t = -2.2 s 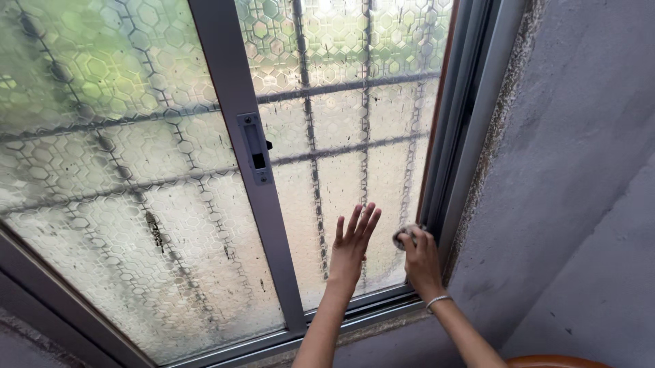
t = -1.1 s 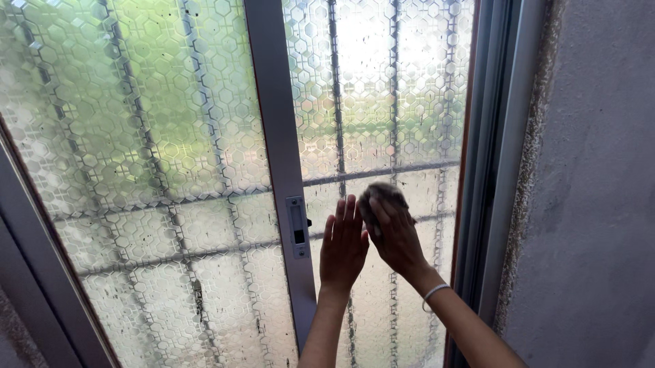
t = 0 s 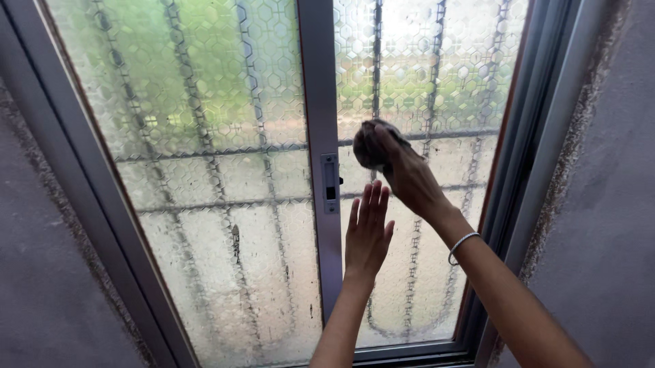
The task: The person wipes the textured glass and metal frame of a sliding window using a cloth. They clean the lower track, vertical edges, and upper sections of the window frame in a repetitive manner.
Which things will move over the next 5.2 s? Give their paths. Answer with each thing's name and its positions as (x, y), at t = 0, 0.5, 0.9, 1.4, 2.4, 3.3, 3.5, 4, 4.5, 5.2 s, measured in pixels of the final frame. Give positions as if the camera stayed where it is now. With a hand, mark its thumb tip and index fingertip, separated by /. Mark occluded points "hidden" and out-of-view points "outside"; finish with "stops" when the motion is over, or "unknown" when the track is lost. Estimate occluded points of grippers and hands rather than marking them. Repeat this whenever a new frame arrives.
grey-brown cleaning cloth: (376, 145) (356, 222) (357, 208) (357, 249) (407, 356) (468, 174) (472, 126) outside outside outside
left hand: (392, 221)/(384, 187) (371, 282)/(371, 251) (357, 300)/(364, 268) (345, 351)/(355, 324) outside/(373, 360) (414, 203)/(419, 170) (424, 146)/(422, 106) outside outside outside
right hand: (379, 163)/(378, 127) (355, 237)/(341, 231) (352, 221)/(344, 213) (354, 262)/(347, 255) outside/(402, 354) (434, 201)/(455, 174) (429, 155)/(442, 122) outside outside outside

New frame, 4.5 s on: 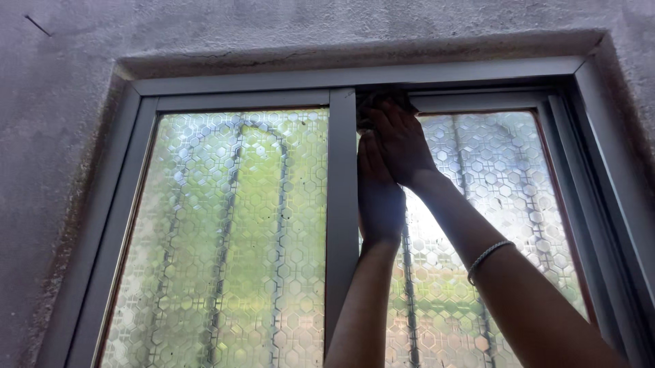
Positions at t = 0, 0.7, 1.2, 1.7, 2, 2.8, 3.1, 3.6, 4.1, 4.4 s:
grey-brown cleaning cloth: (385, 106) (467, 109) (371, 150) (407, 127) (506, 115) (547, 198) (531, 198) (504, 207) (371, 204) (373, 158)
left hand: (382, 175)/(369, 134) (402, 165)/(387, 135) (406, 175)/(403, 142) (437, 177)/(424, 139) (528, 166)/(514, 123) (587, 279)/(541, 218) (471, 264)/(457, 220) (408, 251)/(395, 215) (399, 256)/(396, 219) (402, 251)/(395, 216)
right hand: (369, 133)/(370, 108) (431, 132)/(453, 107) (372, 177)/(365, 151) (403, 168)/(395, 130) (500, 164)/(497, 118) (545, 242)/(546, 192) (481, 223)/(515, 174) (476, 242)/(484, 200) (346, 209)/(335, 180) (355, 192)/(349, 159)

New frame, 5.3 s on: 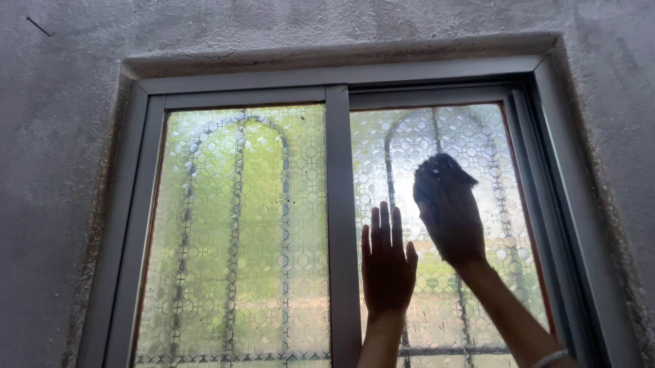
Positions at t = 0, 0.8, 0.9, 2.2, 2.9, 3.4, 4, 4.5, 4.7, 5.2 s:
grey-brown cleaning cloth: (441, 178) (489, 225) (492, 221) (393, 237) (377, 283) (376, 328) outside outside (445, 340) outside
left hand: (411, 242)/(392, 207) (417, 249)/(405, 213) (417, 249)/(405, 213) (416, 333)/(389, 293) outside/(399, 328) outside/(402, 344) outside outside outside outside
right hand: (422, 202)/(419, 174) (476, 253)/(475, 220) (480, 251)/(479, 217) (381, 267)/(369, 245) (396, 301)/(360, 286) (374, 334)/(364, 322) outside outside (475, 350)/(456, 335) outside

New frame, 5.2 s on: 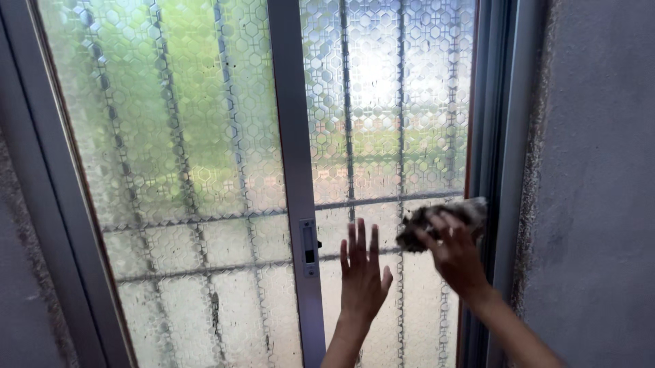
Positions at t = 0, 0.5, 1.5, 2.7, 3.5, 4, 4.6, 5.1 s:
grey-brown cleaning cloth: (438, 224) (448, 222) (452, 253) (457, 254) (361, 286) (334, 300) outside outside
left hand: (390, 269)/(375, 226) (427, 262)/(421, 227) (402, 317)/(402, 271) (398, 328)/(400, 279) (357, 352)/(360, 305) outside/(359, 345) outside outside
right hand: (432, 237)/(415, 223) (457, 235)/(449, 210) (464, 264)/(455, 245) (462, 250)/(459, 246) (367, 293)/(356, 280) (332, 313)/(321, 301) outside outside

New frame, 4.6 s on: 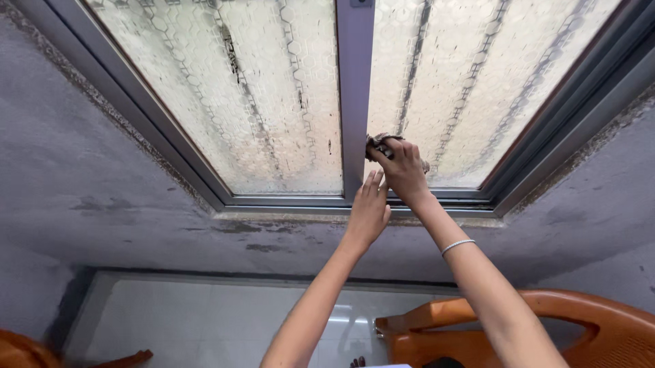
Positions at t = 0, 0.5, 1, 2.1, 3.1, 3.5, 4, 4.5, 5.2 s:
grey-brown cleaning cloth: (384, 147) (423, 192) (415, 193) (470, 203) (458, 200) (439, 201) (429, 202) (418, 204) (468, 207)
left hand: (385, 205)/(384, 180) (378, 213)/(385, 188) (381, 212)/(386, 187) (378, 244)/(384, 205) (372, 239)/(383, 202) (373, 238)/(383, 203) (371, 238)/(382, 203) (368, 222)/(370, 188) (380, 233)/(393, 204)
right hand: (382, 165)/(369, 149) (439, 205)/(421, 189) (403, 205)/(395, 188) (455, 218)/(457, 198) (437, 221)/(436, 198) (432, 219)/(420, 198) (408, 223)/(407, 202) (415, 213)/(413, 203) (482, 213)/(472, 206)

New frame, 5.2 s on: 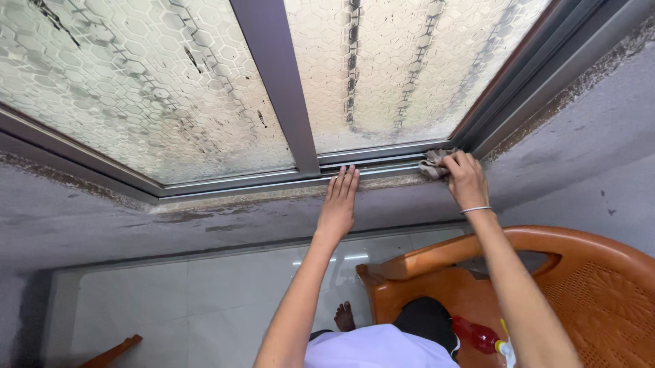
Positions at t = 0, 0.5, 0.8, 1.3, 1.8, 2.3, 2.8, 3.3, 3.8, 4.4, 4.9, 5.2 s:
grey-brown cleaning cloth: (437, 164) (368, 171) (408, 183) (505, 138) (540, 61) (543, 83) (533, 77) (523, 105) (647, 27) (521, 125) (515, 125) (539, 115)
left hand: (344, 205)/(355, 171) (342, 208)/(352, 171) (395, 202)/(389, 176) (453, 148)/(452, 143) (464, 125)/(490, 77) (520, 131)/(520, 79) (510, 122)/(530, 77) (489, 135)/(490, 111) (603, 79)/(593, 39) (491, 131)/(493, 119) (502, 106)/(505, 93) (513, 125)/(515, 97)
right hand: (452, 169)/(442, 163) (373, 180)/(370, 177) (418, 182)/(420, 175) (523, 134)/(527, 124) (490, 75)/(532, 48) (487, 107)/(526, 75) (468, 107)/(500, 81) (504, 134)/(538, 95) (621, 55)/(654, 15) (521, 134)/(525, 127) (523, 138)/(554, 107) (507, 131)/(543, 103)

